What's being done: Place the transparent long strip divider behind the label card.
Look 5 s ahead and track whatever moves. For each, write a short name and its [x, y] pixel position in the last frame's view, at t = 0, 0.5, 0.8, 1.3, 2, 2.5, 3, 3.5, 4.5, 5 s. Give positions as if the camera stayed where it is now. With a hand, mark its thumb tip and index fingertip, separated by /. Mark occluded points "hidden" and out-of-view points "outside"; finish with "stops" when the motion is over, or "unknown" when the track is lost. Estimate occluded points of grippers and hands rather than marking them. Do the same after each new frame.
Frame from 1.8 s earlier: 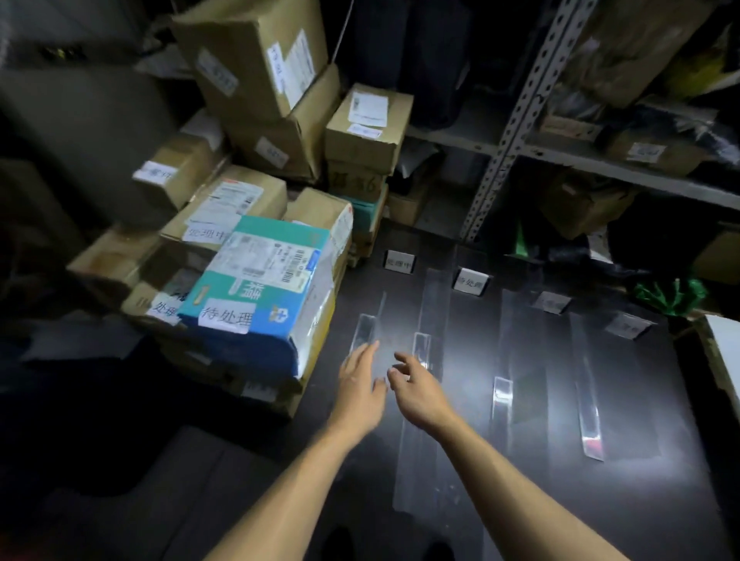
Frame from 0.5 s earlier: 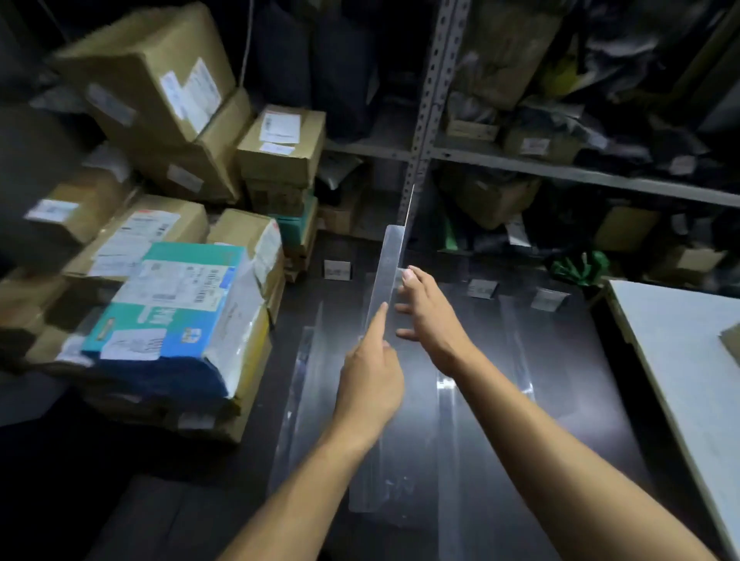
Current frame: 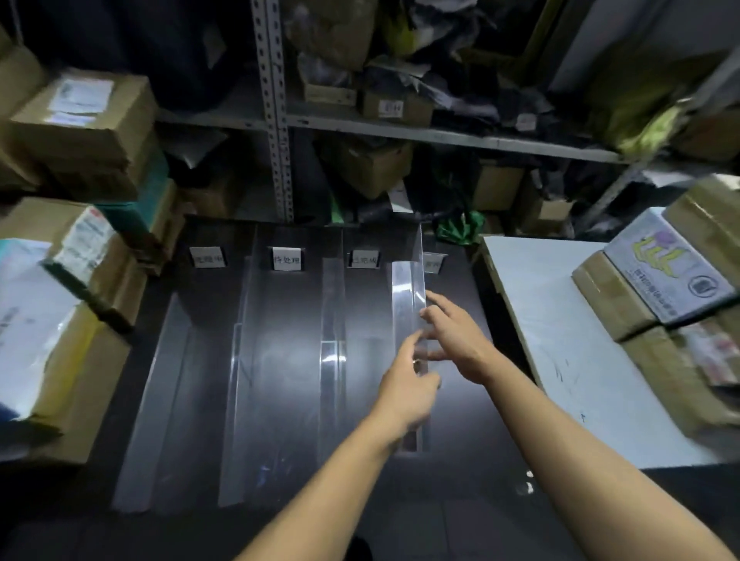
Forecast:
transparent long strip divider: [409, 341] [424, 414] [426, 415] [424, 419] [414, 396] stops
transparent long strip divider: [156, 405] [156, 405] [156, 405] [156, 405] [156, 405] [156, 405] [156, 394] [143, 361] [476, 267] [476, 318]
left hand: [428, 374]/[429, 325] [458, 450]/[450, 400] [465, 453]/[454, 405] [464, 452]/[444, 406] [353, 353]/[357, 338] [141, 413]/[127, 394] [112, 413]/[117, 385] [85, 370]/[82, 338] [502, 291]/[500, 259] [507, 317]/[501, 295]
right hand: [424, 310]/[417, 289] [441, 381]/[432, 365] [445, 387]/[434, 372] [444, 393]/[433, 381] [367, 328]/[364, 311] [150, 385]/[162, 365] [139, 403]/[162, 379] [147, 364]/[170, 346] [500, 238]/[492, 224] [498, 279]/[487, 273]

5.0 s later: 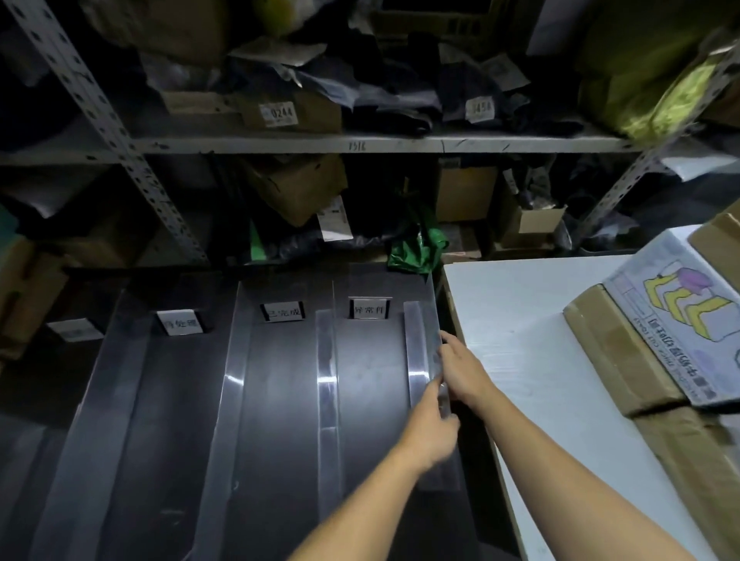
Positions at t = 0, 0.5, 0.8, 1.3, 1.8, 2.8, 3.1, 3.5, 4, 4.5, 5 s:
transparent long strip divider: [21, 486] [21, 486] [21, 486] [21, 486] [21, 486] outside [130, 375] [401, 429] [440, 517] [449, 523] [451, 527]
left hand: [451, 411]/[447, 370] [455, 406]/[444, 368] [457, 401]/[438, 367] [339, 355]/[342, 333] outside outside outside outside/[398, 467] outside/[466, 535] outside/[476, 543] outside/[485, 553]
right hand: [444, 345]/[435, 329] [444, 344]/[436, 328] [439, 342]/[443, 333] [347, 340]/[352, 312] outside outside outside [398, 467]/[395, 418] [458, 538]/[446, 499] [470, 544]/[458, 502] [469, 545]/[466, 508]

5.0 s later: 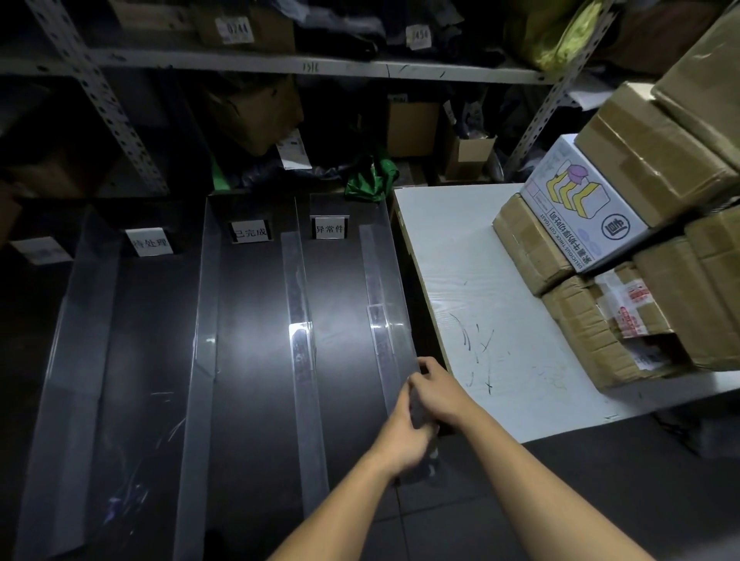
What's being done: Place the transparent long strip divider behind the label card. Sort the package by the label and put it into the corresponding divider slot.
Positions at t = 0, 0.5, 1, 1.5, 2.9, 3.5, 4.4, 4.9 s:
teal and blue box: outside outside outside outside outside [83, 230] [143, 263] [143, 263]
left hand: [430, 422]/[424, 377] [375, 366]/[369, 329] [86, 284]/[79, 243] outside outside outside [89, 275]/[96, 271] outside
right hand: [412, 375]/[412, 358] [387, 336]/[398, 314] [105, 262]/[110, 224] outside outside [77, 231]/[79, 218] [158, 268]/[163, 261] [5, 254]/[37, 228]

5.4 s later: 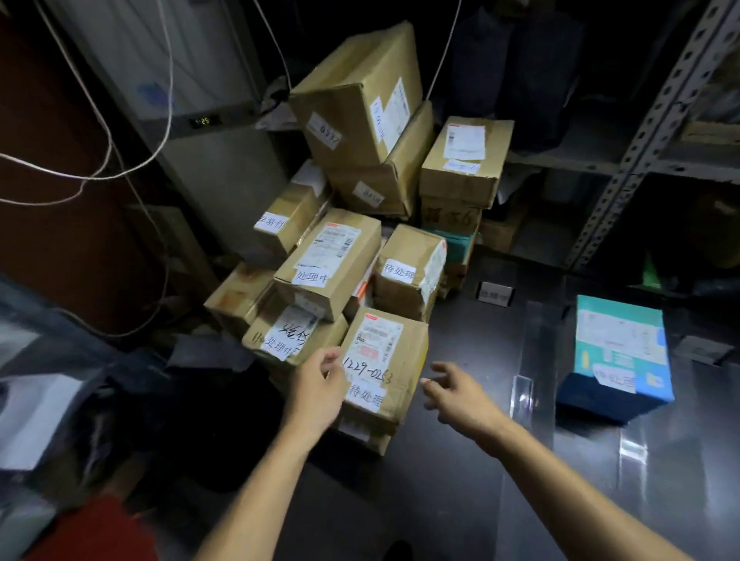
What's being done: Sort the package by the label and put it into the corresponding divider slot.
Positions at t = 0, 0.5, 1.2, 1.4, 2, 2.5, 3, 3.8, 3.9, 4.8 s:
cardboard box marked 1229-0253: [379, 364] [372, 362] [395, 366] [444, 379] [638, 465] [608, 467] [605, 464] [603, 456] stops
left hand: [338, 365]/[345, 352] [329, 389]/[329, 367] [355, 404]/[348, 374] [395, 411]/[390, 381] [595, 484]/[591, 463] [579, 477]/[576, 471] [593, 510]/[561, 468] [426, 352]/[431, 341] [392, 330]/[398, 317] [288, 278]/[281, 276]
right hand: [420, 380]/[427, 365] [381, 395]/[406, 374] [410, 396]/[411, 382] [460, 414]/[462, 397] [689, 517]/[682, 505] [649, 502]/[657, 504] [648, 524]/[643, 517] [457, 349]/[463, 331] [430, 329]/[436, 313] [325, 285]/[346, 266]

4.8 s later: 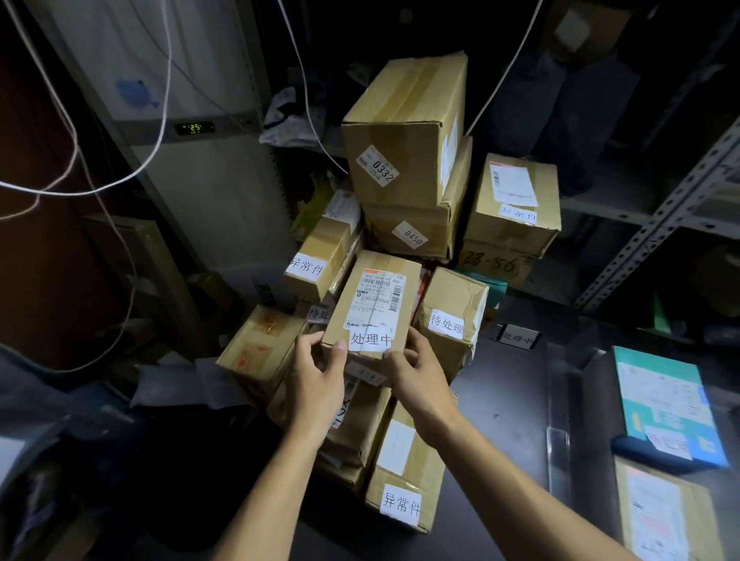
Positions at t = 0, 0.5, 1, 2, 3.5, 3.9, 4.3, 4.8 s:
narrow cardboard box labeled 处理中: [373, 310] [379, 331] [476, 355] [528, 391] [533, 396] stops
flat cardboard box labeled 异常件: [516, 202] [516, 202] [516, 202] [516, 202] [519, 193] [634, 286] outside outside
left hand: [340, 339]/[329, 335] [346, 374]/[328, 351] [439, 415]/[430, 387] [513, 421]/[507, 412] [505, 208]/[490, 195] [612, 304]/[598, 287] outside outside
right hand: [385, 348]/[400, 321] [402, 381]/[411, 346] [513, 439]/[520, 386] [551, 415]/[549, 402] [558, 215]/[541, 215] [703, 328]/[679, 313] outside outside

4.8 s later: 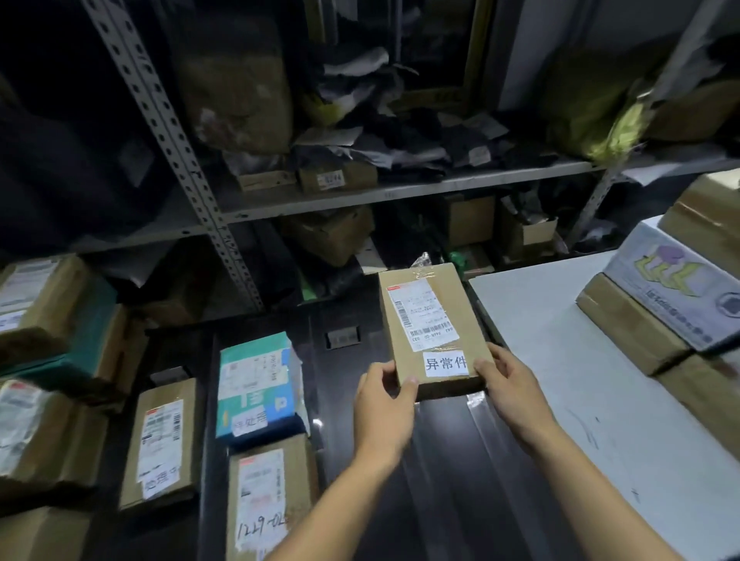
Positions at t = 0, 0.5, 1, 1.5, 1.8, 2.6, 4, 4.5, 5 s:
flat cardboard box labeled 异常件: [432, 327] [459, 370] [450, 371] [445, 372] stops
left hand: [412, 375]/[407, 369] [453, 392]/[449, 398] [464, 405]/[461, 394] [465, 421]/[454, 402] [454, 386]/[450, 362] outside outside unknown
right hand: [477, 363]/[467, 346] [508, 378]/[494, 379] [492, 395]/[491, 394] [489, 406]/[482, 402] [471, 368]/[463, 352] outside/[1, 403] outside outside outside

